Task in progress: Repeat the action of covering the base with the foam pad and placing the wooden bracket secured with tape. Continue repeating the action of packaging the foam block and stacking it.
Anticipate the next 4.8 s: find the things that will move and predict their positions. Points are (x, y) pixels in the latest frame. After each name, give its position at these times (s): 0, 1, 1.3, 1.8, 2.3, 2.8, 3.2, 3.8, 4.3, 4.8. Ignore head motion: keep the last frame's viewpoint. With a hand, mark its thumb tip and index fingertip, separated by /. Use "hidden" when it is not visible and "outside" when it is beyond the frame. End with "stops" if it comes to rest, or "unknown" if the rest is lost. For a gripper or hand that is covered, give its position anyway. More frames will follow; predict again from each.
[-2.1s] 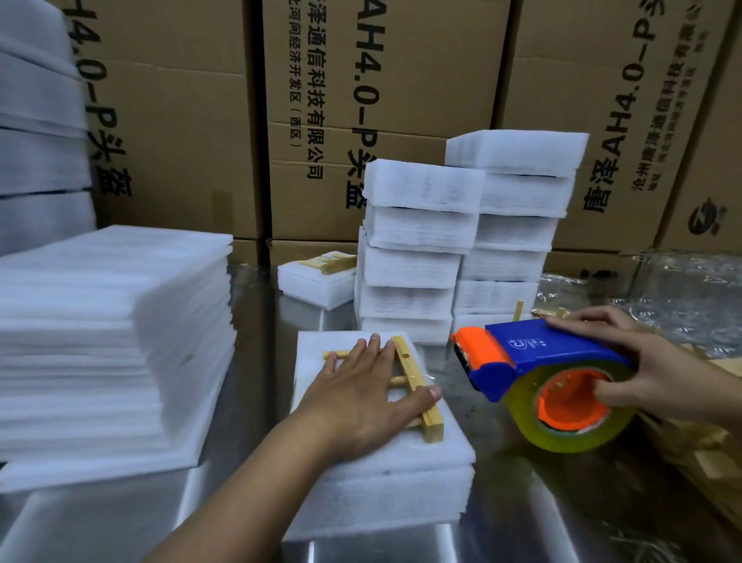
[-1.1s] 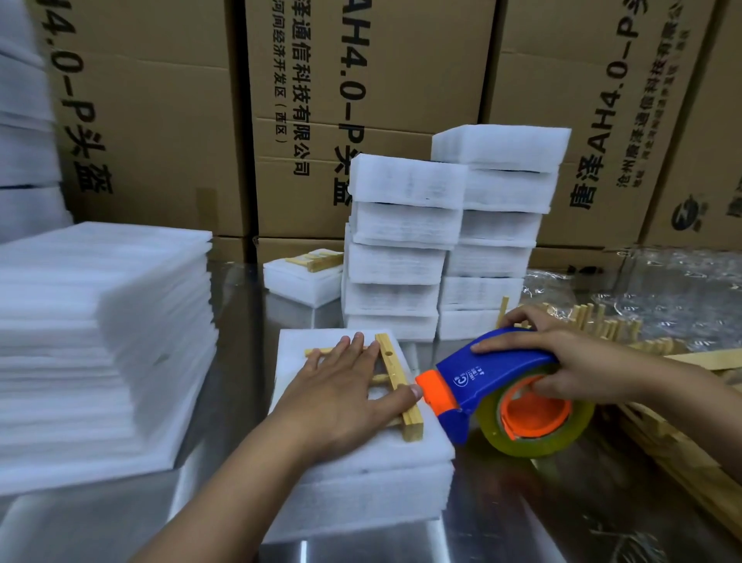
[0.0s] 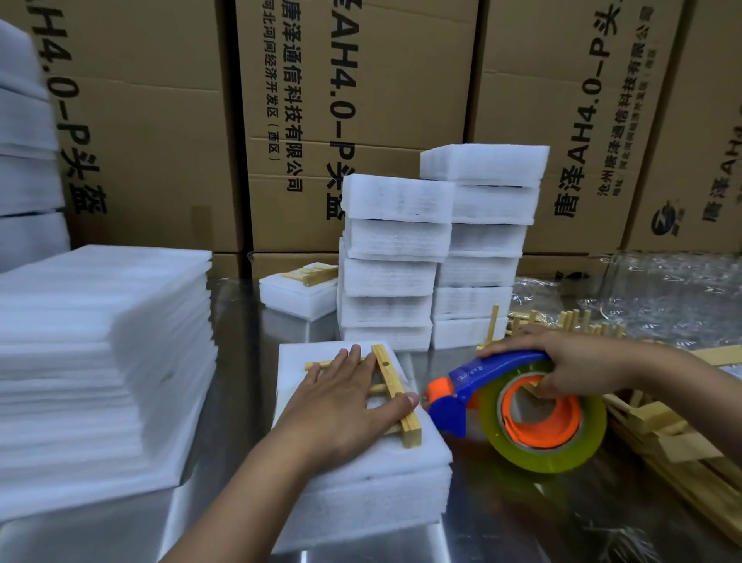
white foam package with taped wooden bracket: (362, 447) (362, 447) (358, 438) (347, 395) (313, 321) (268, 290) (270, 322) (238, 294) stops
left hand: (411, 396)/(376, 344) (292, 346)/(295, 329) (293, 378)/(313, 389) (314, 355)/(337, 366) (279, 344)/(304, 346) (253, 342)/(289, 359) (266, 344)/(306, 360) (266, 351)/(289, 360) (299, 372)/(309, 371) (306, 375)/(314, 373)
right hand: (531, 391)/(473, 356) (455, 396)/(439, 368) (410, 385)/(377, 402) (381, 427)/(410, 346) (327, 305)/(331, 255) (296, 235)/(289, 243) (309, 297)/(315, 315) (261, 343)/(282, 322) (336, 220)/(325, 161) (396, 208)/(390, 167)

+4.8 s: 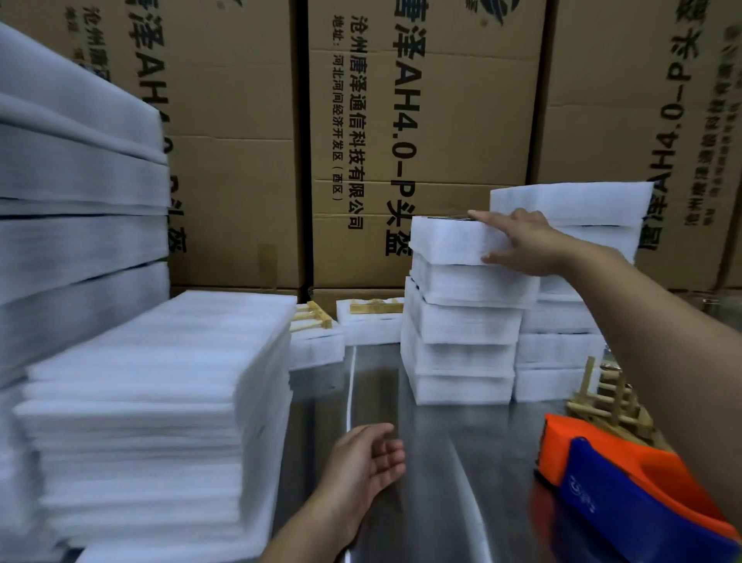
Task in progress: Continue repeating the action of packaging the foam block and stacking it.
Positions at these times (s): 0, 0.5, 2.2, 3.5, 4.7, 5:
white foam block with six round holes: (470, 240) (464, 199) (440, 536) outside stops
thin white foam pad: (180, 334) (180, 334) (214, 328) (462, 467) stops
left hand: (388, 432)/(397, 430) (389, 433)/(397, 432) (396, 429)/(390, 416) (388, 411)/(389, 405) (457, 494)/(473, 464) (449, 490)/(471, 468)
right hand: (481, 252)/(472, 209) (485, 239)/(466, 198) (290, 333)/(299, 357) (560, 513)/(598, 556) outside/(430, 530) outside/(430, 528)

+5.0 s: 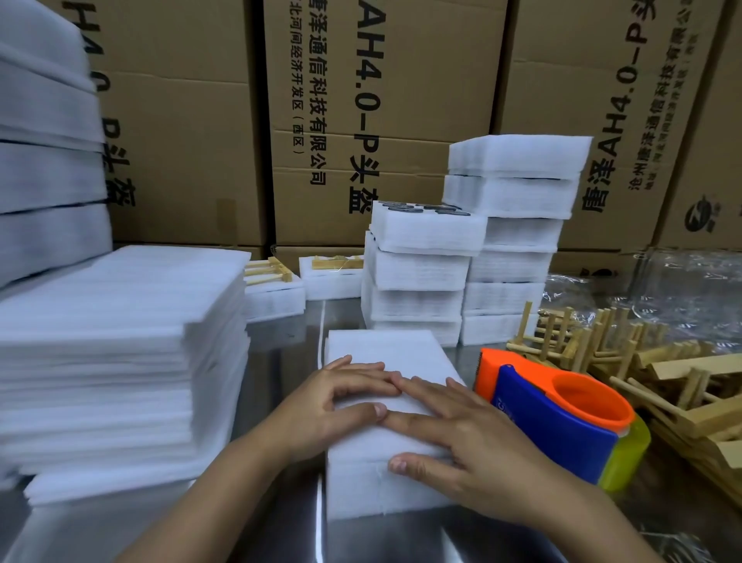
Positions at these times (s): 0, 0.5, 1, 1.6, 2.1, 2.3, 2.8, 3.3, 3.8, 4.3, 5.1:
thin white foam pad: (394, 389) (400, 394) (405, 400) (406, 399) stops
wooden bracket with three pegs: hidden hidden hidden hidden hidden hidden hidden hidden hidden (549, 334) (514, 337)
left hand: (385, 406)/(406, 389) (385, 413)/(409, 390) (411, 320)/(398, 326) (385, 337)/(387, 345) (391, 346)/(369, 320) (391, 346)/(363, 321) (392, 345)/(367, 320) (409, 347)/(370, 319) stops
right hand: (395, 475)/(362, 431) (369, 337)/(364, 331) (368, 365)/(359, 338) (393, 358)/(401, 333) (406, 349)/(409, 334) (407, 353)/(408, 337) (403, 349)/(417, 330) (562, 341)/(572, 334) (581, 331)/(575, 323) (574, 310)/(566, 319) (547, 318)/(528, 309)

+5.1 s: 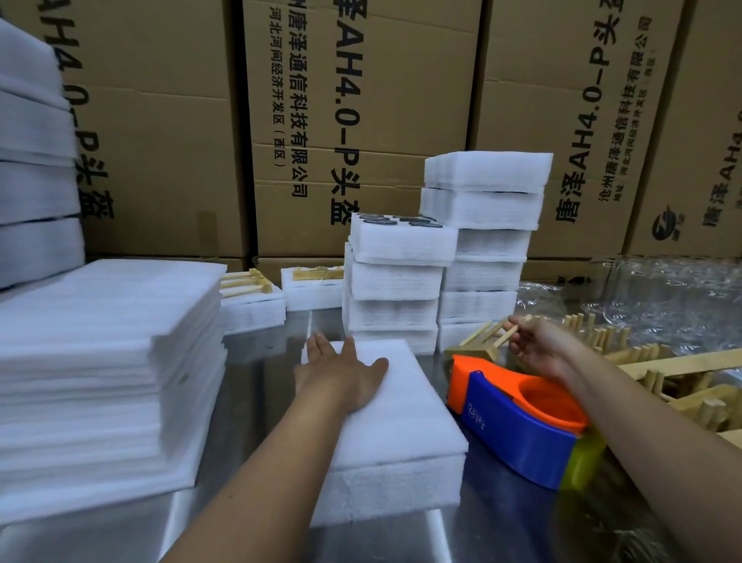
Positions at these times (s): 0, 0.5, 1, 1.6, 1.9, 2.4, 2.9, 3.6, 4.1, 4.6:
blue and orange tape dispenser: (524, 420) (524, 420) (524, 420) (524, 420) (524, 420) (524, 420) (511, 417) (504, 320) (392, 323) (365, 327)
wooden bracket with three pegs: (487, 344) (474, 321) (427, 360) (400, 378) (401, 378) (399, 387) (393, 385) stops
left hand: (381, 356)/(346, 331) (381, 356)/(347, 331) (381, 357)/(346, 331) (382, 357)/(348, 337) (360, 350)/(347, 338) (374, 317)/(356, 322) (385, 359)/(359, 334) (381, 278)/(391, 288) (358, 325)/(373, 325) (354, 313)/(371, 323)
right hand: (516, 325)/(499, 316) (514, 292)/(495, 284) (429, 335)/(413, 341) (422, 356)/(419, 342) (414, 368)/(408, 378) (406, 372)/(399, 375) (475, 417)/(489, 379) (566, 337)/(540, 310) (492, 321)/(472, 300) (480, 412)/(449, 285)

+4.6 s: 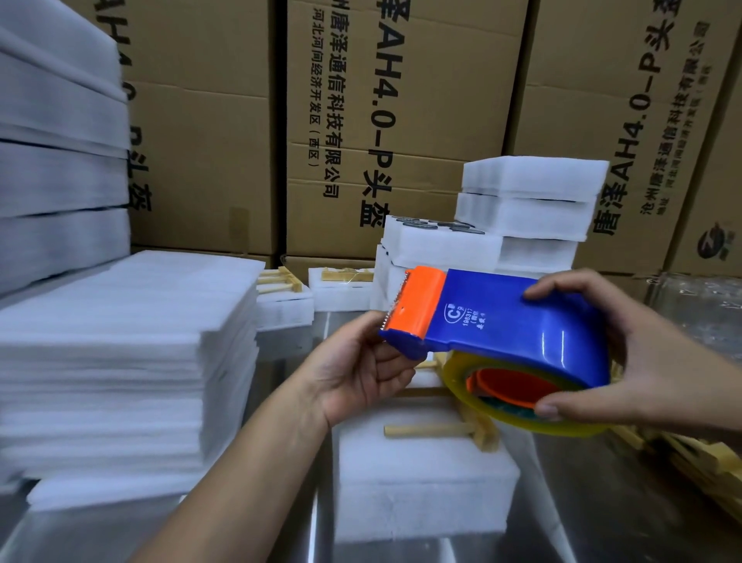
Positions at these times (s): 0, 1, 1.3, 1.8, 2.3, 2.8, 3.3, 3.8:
blue and orange tape dispenser: (504, 346) (534, 312) (585, 339) (556, 381) (551, 393) (545, 404) (556, 402) (576, 398)
left hand: (402, 319)/(419, 330) (351, 267)/(364, 298) (286, 316)/(283, 317) (292, 413)/(293, 408) (316, 430)/(316, 433) (323, 418)/(328, 410) (494, 377)/(476, 325) (513, 414)/(456, 350)
right hand: (563, 441)/(517, 297) (559, 357)/(557, 258) (633, 370)/(584, 280) (584, 395)/(553, 328) (574, 405)/(550, 342) (568, 410)/(549, 345) (567, 418)/(549, 353) (580, 405)/(559, 334)

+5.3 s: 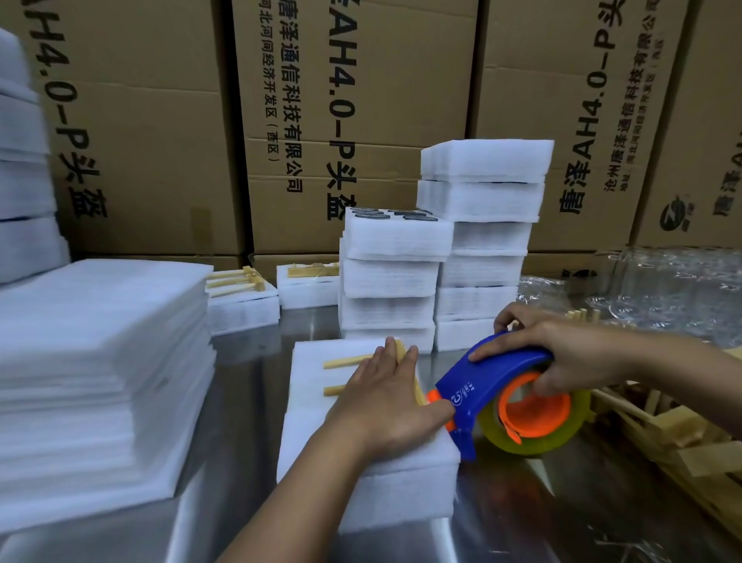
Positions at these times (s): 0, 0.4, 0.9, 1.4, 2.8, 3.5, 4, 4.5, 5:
blue and orange tape dispenser: (510, 389) (512, 395) (519, 399) (526, 404) (522, 397) (533, 407) stops
white foam block with six round holes: (388, 482) (388, 482) (388, 482) (388, 482) (388, 482) (370, 470) (356, 427) (342, 384) (329, 342)
thin white foam pad: (362, 404) (362, 404) (362, 404) (362, 404) (362, 404) (364, 404) (338, 376) (311, 347) (283, 316)
wooden bracket with three pegs: (383, 381) (383, 381) (383, 381) (383, 381) (383, 381) (389, 386) (354, 355) (318, 322) (279, 288)
left hand: (449, 398)/(419, 334) (450, 399)/(420, 336) (450, 395)/(419, 335) (446, 397)/(418, 334) (448, 393)/(417, 337) (289, 352)/(320, 375) unknown
right hand: (506, 398)/(465, 358) (519, 385)/(462, 361) (527, 391)/(466, 361) (534, 393)/(473, 359) (526, 443)/(508, 403) (425, 363)/(390, 376) unknown

